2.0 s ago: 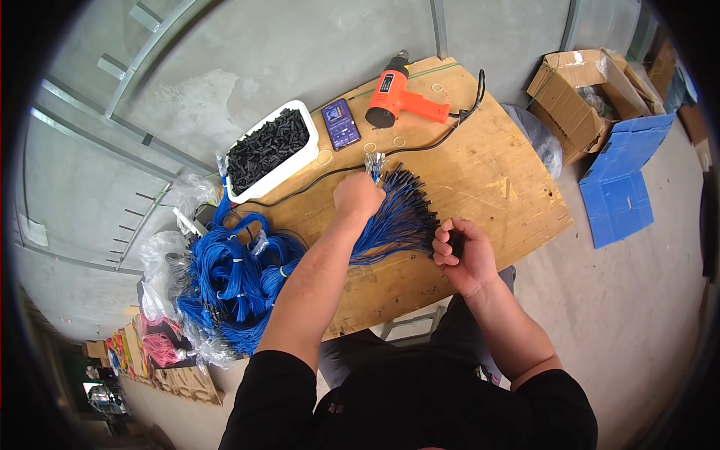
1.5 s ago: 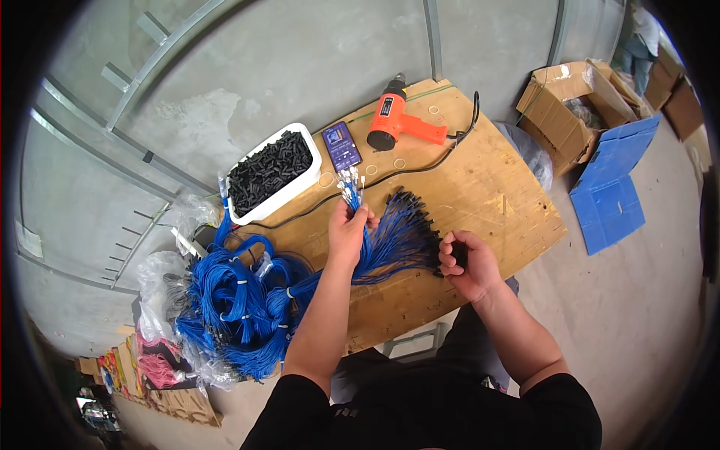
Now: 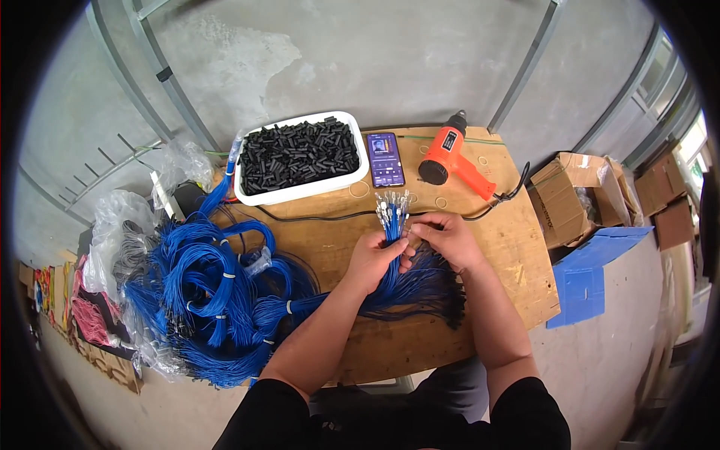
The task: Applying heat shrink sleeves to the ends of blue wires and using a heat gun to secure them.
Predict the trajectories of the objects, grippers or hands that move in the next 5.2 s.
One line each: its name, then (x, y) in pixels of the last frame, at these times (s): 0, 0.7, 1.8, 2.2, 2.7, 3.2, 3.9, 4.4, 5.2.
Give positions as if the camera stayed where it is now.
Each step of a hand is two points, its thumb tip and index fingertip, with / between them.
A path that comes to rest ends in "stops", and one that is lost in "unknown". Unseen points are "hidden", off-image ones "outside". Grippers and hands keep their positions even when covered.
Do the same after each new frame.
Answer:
handful of black heat shrink sleeves: hidden hidden (458, 230) (461, 239) (460, 241) hidden hidden hidden (455, 247)
right hand: (416, 227)/(412, 231) (429, 226)/(429, 229) (452, 210)/(446, 205) (450, 220)/(447, 213) (449, 219)/(445, 214) (438, 229)/(437, 223) (435, 231)/(432, 225) (435, 232)/(432, 231) (442, 227)/(435, 230)

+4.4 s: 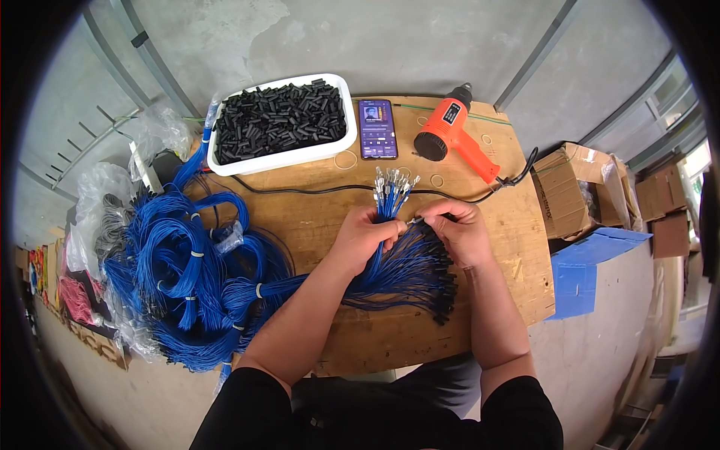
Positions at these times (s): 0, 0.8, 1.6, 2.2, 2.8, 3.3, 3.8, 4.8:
bundle of blue wires with metal terminals: (388, 207) (389, 208) (388, 208) (398, 220) (391, 211) stops
handful of black heat shrink sleeves: hidden (449, 234) hidden hidden hidden (459, 219) stops
right hand: (427, 216)/(424, 213) (436, 210)/(428, 213) (431, 212)/(427, 215) (426, 214)/(423, 212) (422, 219)/(423, 219) (453, 199)/(447, 188) (424, 216)/(422, 219) (451, 201)/(443, 195)

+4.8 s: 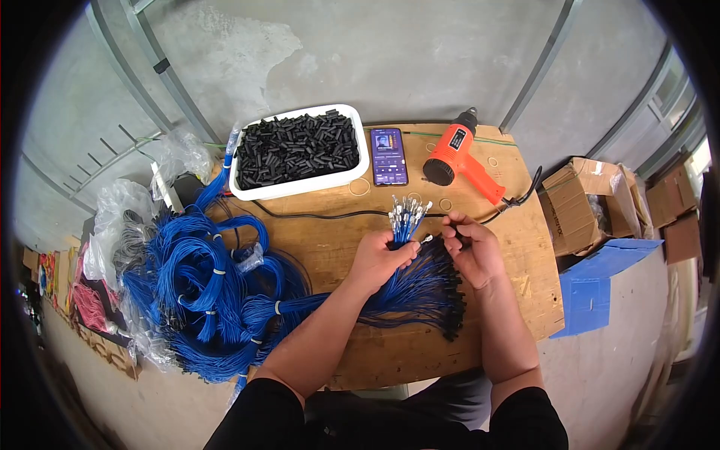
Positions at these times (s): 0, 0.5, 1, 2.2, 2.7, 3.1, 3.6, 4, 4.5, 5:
handful of black heat shrink sleeves: (464, 240) (461, 247) hidden hidden hidden hidden (453, 251) (454, 252) (451, 250) (448, 249)
left hand: (416, 245)/(415, 248) (417, 244)/(415, 247) (412, 239)/(408, 244) (416, 247)/(416, 251) (414, 247)/(416, 250) (415, 246)/(414, 248) (417, 249)/(416, 251) (418, 251)/(418, 250) (417, 256)/(420, 244) (421, 260)/(421, 258)
right hand: (458, 223)/(450, 218) (452, 224)/(442, 220) (440, 231)/(439, 225) (439, 234)/(437, 227) (439, 237)/(437, 233) (448, 226)/(441, 220) (446, 227)/(437, 234) (446, 227)/(440, 233) (441, 234)/(440, 230) (422, 249)/(424, 241)

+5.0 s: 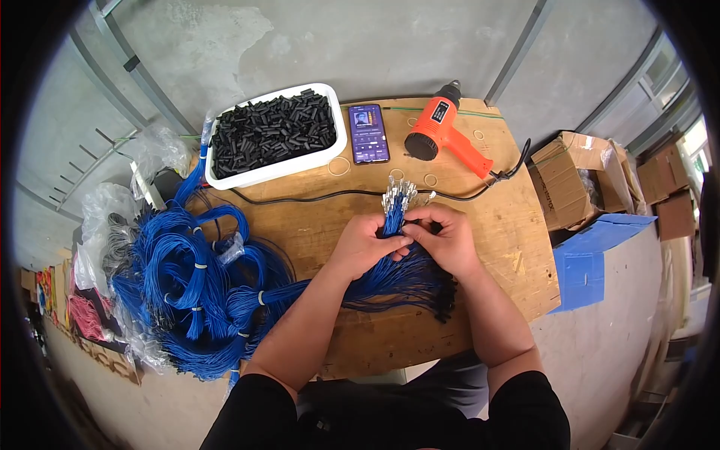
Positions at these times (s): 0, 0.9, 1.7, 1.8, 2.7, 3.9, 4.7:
handful of black heat shrink sleeves: (435, 227) (430, 231) hidden hidden (438, 230) (453, 221) (452, 226)
left hand: (408, 239)/(407, 237) (405, 241)/(405, 233) (409, 242)/(406, 233) (408, 243)/(405, 232) (408, 246)/(408, 233) (398, 235)/(395, 226) (406, 232)/(407, 231)
right hand: (408, 228)/(410, 220) (407, 229)/(408, 215) (417, 215)/(420, 217) (417, 216)/(421, 217) (419, 228)/(406, 220) (433, 220)/(434, 218) (427, 229)/(427, 220)

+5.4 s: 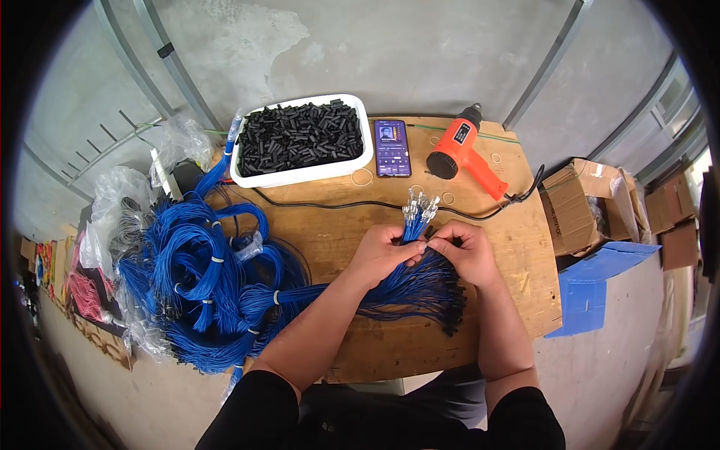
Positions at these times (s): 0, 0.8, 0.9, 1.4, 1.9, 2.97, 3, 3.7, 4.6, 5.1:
handful of black heat shrink sleeves: (457, 242) (475, 231) (475, 233) hidden hidden hidden hidden hidden hidden (462, 237)
right hand: (432, 241)/(435, 243) (472, 210)/(469, 204) (472, 208)/(467, 205) (446, 222)/(445, 221) (440, 232)/(440, 224) (439, 233)/(436, 228) (439, 232)/(437, 228) (449, 222)/(441, 225) (443, 229)/(434, 235) (456, 212)/(446, 220)

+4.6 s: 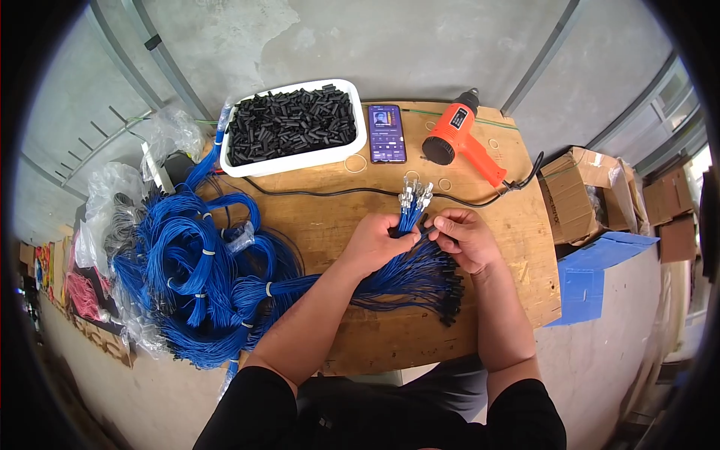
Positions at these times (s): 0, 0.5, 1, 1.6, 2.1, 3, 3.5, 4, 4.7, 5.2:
bundle of blue wires with metal terminals: (409, 217) (404, 216) (409, 225) (424, 234) (410, 221) (405, 217) (397, 210) (396, 212) (406, 215) (402, 211)
left hand: (415, 238)/(414, 237) (414, 236)/(413, 233) (419, 241)/(414, 234) (431, 247)/(431, 250) (423, 230)/(428, 225) (421, 227)/(422, 223) (414, 218)/(410, 216) (415, 218)/(410, 219) (421, 228)/(419, 226) (419, 220)/(416, 223)
right hand: (439, 216)/(430, 222) (453, 198)/(443, 207) (433, 219)/(429, 209) (426, 237)/(426, 219) (440, 215)/(435, 204) (441, 213)/(435, 215) (467, 198)/(459, 190) (444, 207)/(436, 204) (439, 210)/(435, 214) (468, 195)/(463, 191)

